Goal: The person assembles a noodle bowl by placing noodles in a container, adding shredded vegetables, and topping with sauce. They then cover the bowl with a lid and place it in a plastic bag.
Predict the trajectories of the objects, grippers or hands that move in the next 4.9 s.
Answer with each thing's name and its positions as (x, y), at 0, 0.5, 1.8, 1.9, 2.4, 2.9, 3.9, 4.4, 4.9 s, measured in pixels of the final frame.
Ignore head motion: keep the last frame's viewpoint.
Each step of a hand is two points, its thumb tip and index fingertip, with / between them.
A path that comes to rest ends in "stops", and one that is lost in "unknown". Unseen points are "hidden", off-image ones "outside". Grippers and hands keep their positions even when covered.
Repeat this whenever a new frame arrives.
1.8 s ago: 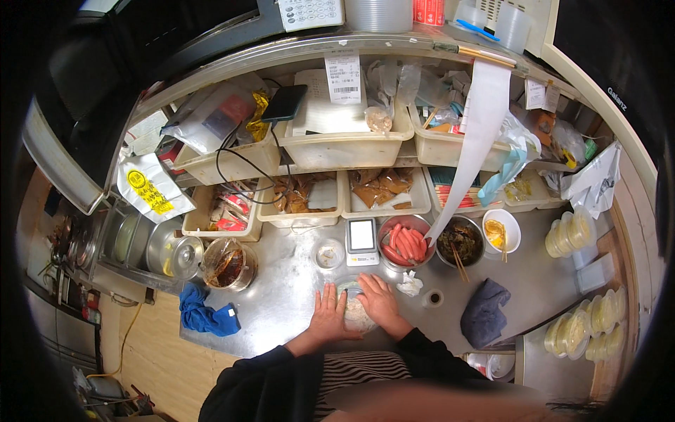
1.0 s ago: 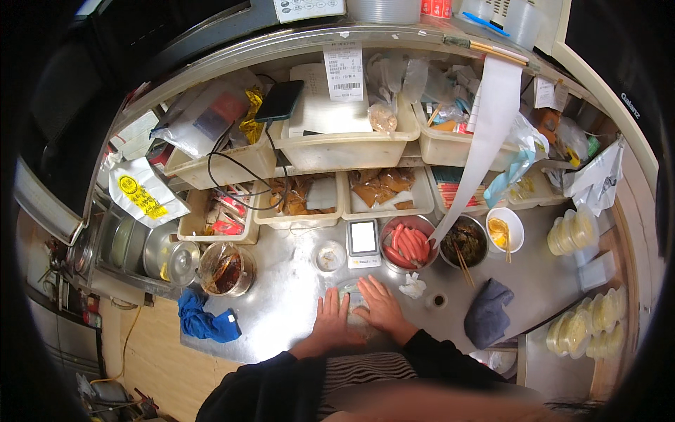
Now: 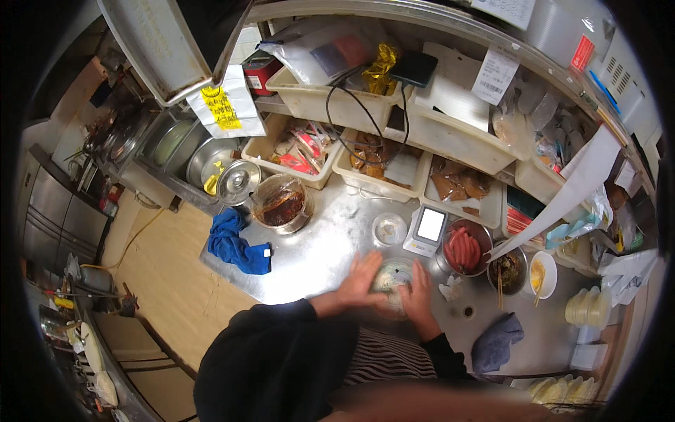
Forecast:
clear lidded noodle bowl: (393, 286) (406, 298) stops
white plastic bag with yellow logo: (224, 108) (229, 104) (224, 104) (227, 108) (352, 268) (341, 287) (363, 292) (372, 284) (375, 281)
left hand: (382, 291)/(376, 255) (260, 96)/(256, 88) (208, 94)/(196, 101) (210, 105)/(199, 112) (340, 300)/(339, 300) (350, 326)/(349, 315) (324, 275)/(322, 248) (309, 261)/(313, 252) (327, 271)/(329, 269)
right hand: (397, 288)/(412, 265) (426, 307)/(438, 298) (419, 318)/(424, 312) (421, 317)/(426, 312) (422, 264)/(414, 252) (370, 281)/(369, 285) (389, 275)/(388, 278) (414, 275)/(414, 262) (413, 261)/(417, 252)

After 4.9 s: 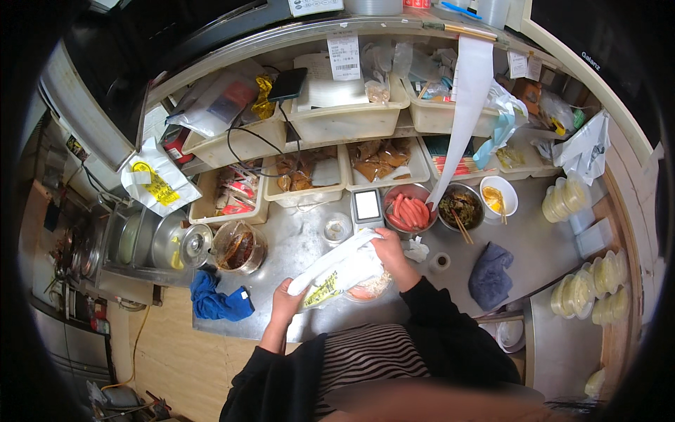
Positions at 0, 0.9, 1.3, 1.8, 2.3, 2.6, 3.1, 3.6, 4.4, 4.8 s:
clear lidded noodle bowl: (366, 282) (381, 258) (361, 281) (365, 285) (365, 276) (363, 277) (361, 270) (350, 275) stops
white plastic bag with yellow logo: (335, 271) (332, 275) (368, 276) (362, 276) (364, 277) (362, 278) (359, 273) (356, 258) (349, 248) (349, 247)
chopsticks in red and white wrapper: hidden hidden hidden hidden hidden hidden hidden hidden (442, 159) (325, 175)
left hand: (297, 286)/(298, 283) (299, 281)/(309, 294) (332, 273)/(339, 285) (321, 298)/(316, 299) (327, 280)/(319, 283) (340, 287)/(335, 282) (319, 249)/(326, 254) (330, 269)/(331, 266) (332, 262)/(333, 261) (330, 269)/(331, 263)
right hand: (367, 243)/(367, 234) (402, 265)/(395, 262) (379, 277)/(376, 278) (400, 265)/(411, 261) (397, 252)/(395, 252) (388, 260)/(385, 251) (383, 241)/(383, 229) (397, 186)/(398, 177) (445, 159)/(441, 155) (331, 181)/(333, 176)

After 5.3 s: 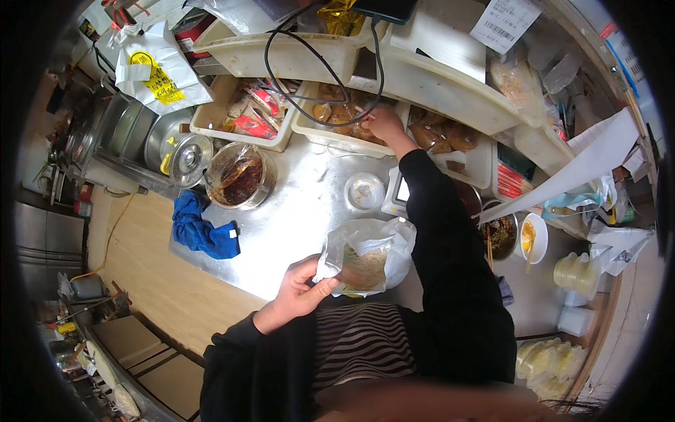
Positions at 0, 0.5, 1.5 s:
white plastic bag with yellow logo: (367, 254) (370, 260) (347, 248)
chopsticks in red and white wrapper: (364, 112) (393, 104) hidden
left hand: (336, 282)/(338, 274) (343, 286)/(346, 278) (313, 275)/(315, 272)
right hand: (362, 125)/(366, 120) (381, 113)/(383, 106) (350, 97)/(351, 94)

